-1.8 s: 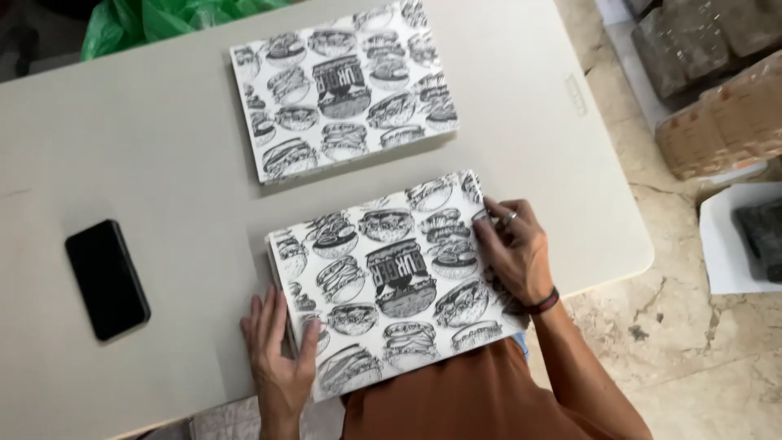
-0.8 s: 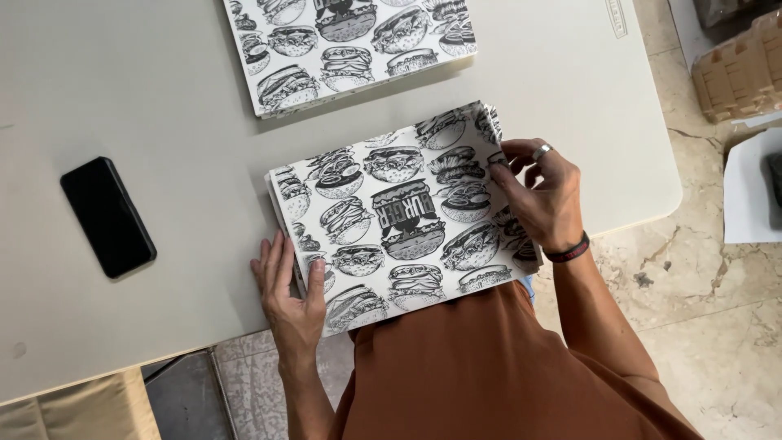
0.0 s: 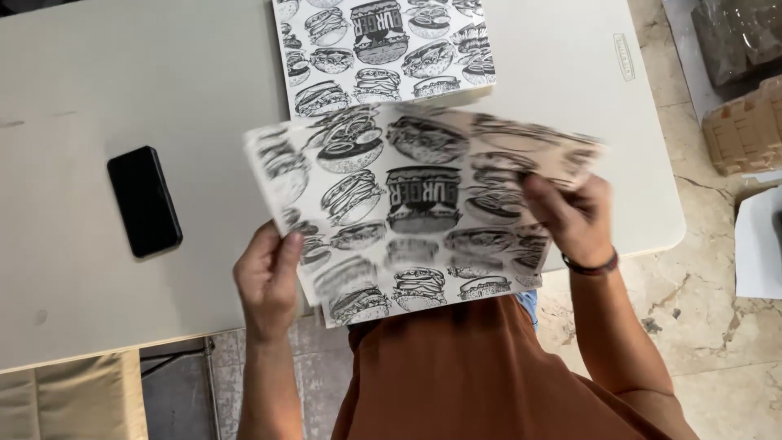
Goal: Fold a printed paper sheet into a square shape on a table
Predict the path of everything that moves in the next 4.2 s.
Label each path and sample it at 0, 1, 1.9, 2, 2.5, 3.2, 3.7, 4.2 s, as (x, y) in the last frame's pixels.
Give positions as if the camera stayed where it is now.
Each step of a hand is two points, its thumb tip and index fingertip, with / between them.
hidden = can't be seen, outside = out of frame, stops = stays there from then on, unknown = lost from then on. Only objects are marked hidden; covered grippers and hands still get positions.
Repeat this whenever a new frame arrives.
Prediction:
stack of burger-print paper sheets: (423, 202) (417, 217) (422, 217) (423, 218) (420, 221) (424, 217) (422, 220) (425, 224)
left hand: (298, 236)/(301, 213) (341, 235)/(334, 225) (337, 194)/(296, 161) (350, 178)/(314, 142) (343, 164)/(335, 159) (324, 225)/(297, 210) (320, 230)/(309, 214) (319, 231)/(309, 217)
right hand: (530, 183)/(530, 195) (469, 209)/(483, 213) (511, 152)/(519, 125) (491, 134)/(487, 103) (475, 136)/(477, 131) (532, 167)/(531, 151) (523, 165)/(517, 154) (520, 172)/(517, 168)

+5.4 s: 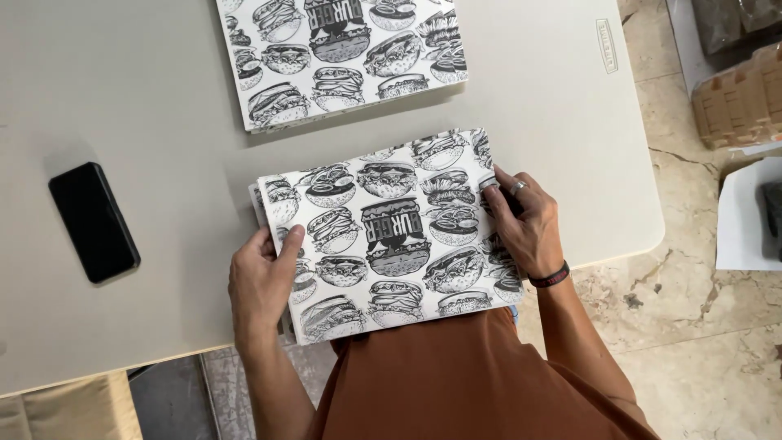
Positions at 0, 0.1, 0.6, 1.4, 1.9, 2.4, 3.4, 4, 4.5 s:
left hand: (306, 227)/(279, 228) (306, 229)/(277, 229) (301, 242)/(260, 209) (286, 250)/(256, 227) (295, 247)/(262, 222) (280, 252)/(266, 236) (443, 178)/(428, 137) (448, 164)/(432, 135) (437, 149)/(429, 162)
right hand: (490, 190)/(492, 166) (491, 187)/(493, 164) (500, 182)/(492, 165) (487, 183)/(488, 168) (491, 193)/(478, 179) (485, 182)/(480, 179) (474, 177)/(478, 157) (470, 171)/(471, 136) (496, 163)/(477, 127)

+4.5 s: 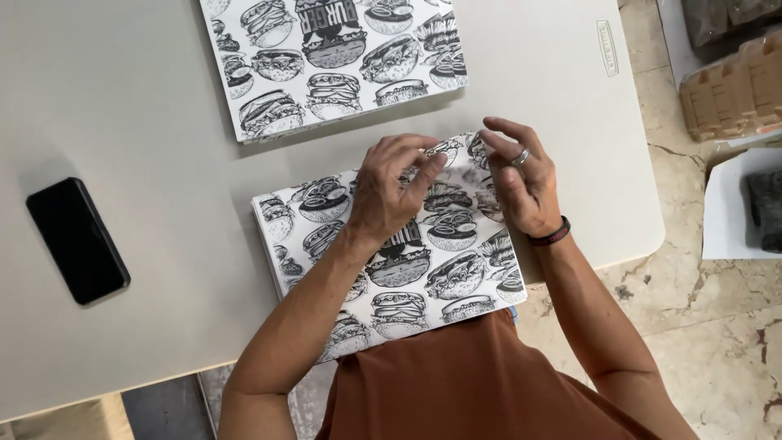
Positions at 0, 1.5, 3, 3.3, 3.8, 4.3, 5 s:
left hand: (443, 159)/(433, 171) (442, 176)/(419, 188) (443, 169)/(424, 188) (437, 173)/(435, 165) (441, 164)/(420, 190) (441, 167)/(425, 174) (446, 172)/(441, 169)
right hand: (504, 173)/(482, 134) (488, 168)/(464, 153) (489, 163)/(464, 149) (503, 166)/(477, 131) (495, 163)/(466, 149) (509, 157)/(472, 142) (493, 172)/(465, 152)

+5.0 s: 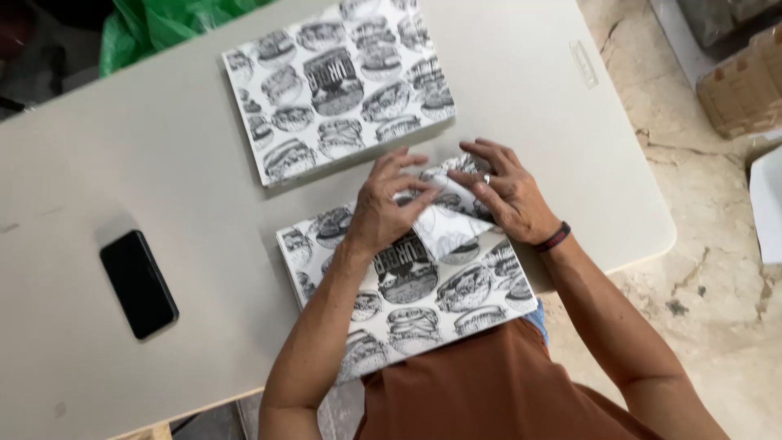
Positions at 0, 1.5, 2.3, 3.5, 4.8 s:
right hand: (475, 186)/(450, 172) (473, 183)/(449, 174) (482, 175)/(456, 167) (481, 174)/(457, 168) (491, 172)/(459, 161)

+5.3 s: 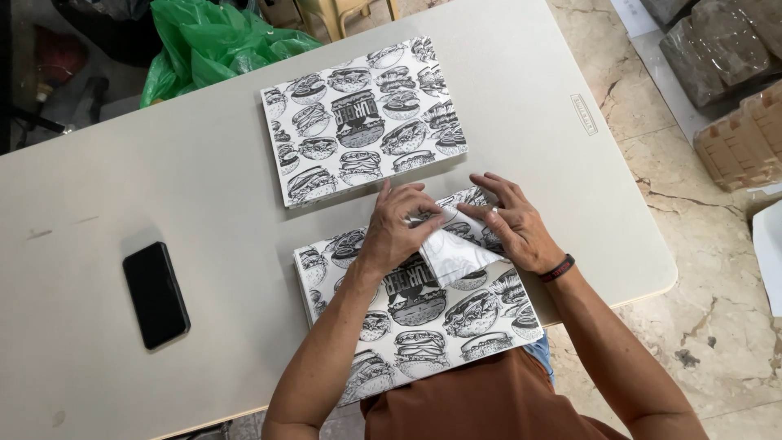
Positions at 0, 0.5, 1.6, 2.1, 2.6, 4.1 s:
right hand: (487, 213)/(460, 205) (495, 204)/(468, 198) (477, 229)/(475, 223) (490, 214)/(487, 228) (495, 222)/(470, 220) (496, 213)/(473, 183)

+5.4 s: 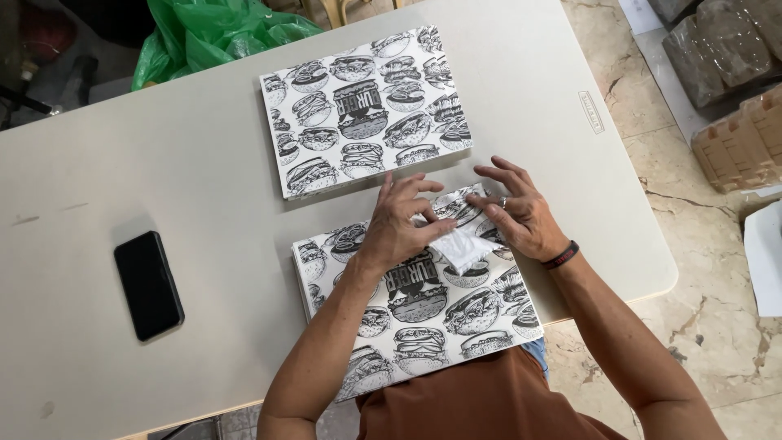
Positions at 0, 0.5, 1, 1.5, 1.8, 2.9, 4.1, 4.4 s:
left hand: (457, 224)/(435, 225) (456, 222)/(448, 189) (455, 218)/(438, 220) (452, 217)/(436, 222) (451, 217)/(438, 219) (450, 217)/(444, 212) (446, 216)/(451, 189) (446, 203)/(438, 223)
right hand: (486, 208)/(467, 198) (508, 204)/(477, 180) (487, 209)/(462, 201) (492, 204)/(469, 189) (485, 210)/(462, 198) (486, 216)/(458, 197) (503, 202)/(474, 186) (490, 204)/(469, 198)

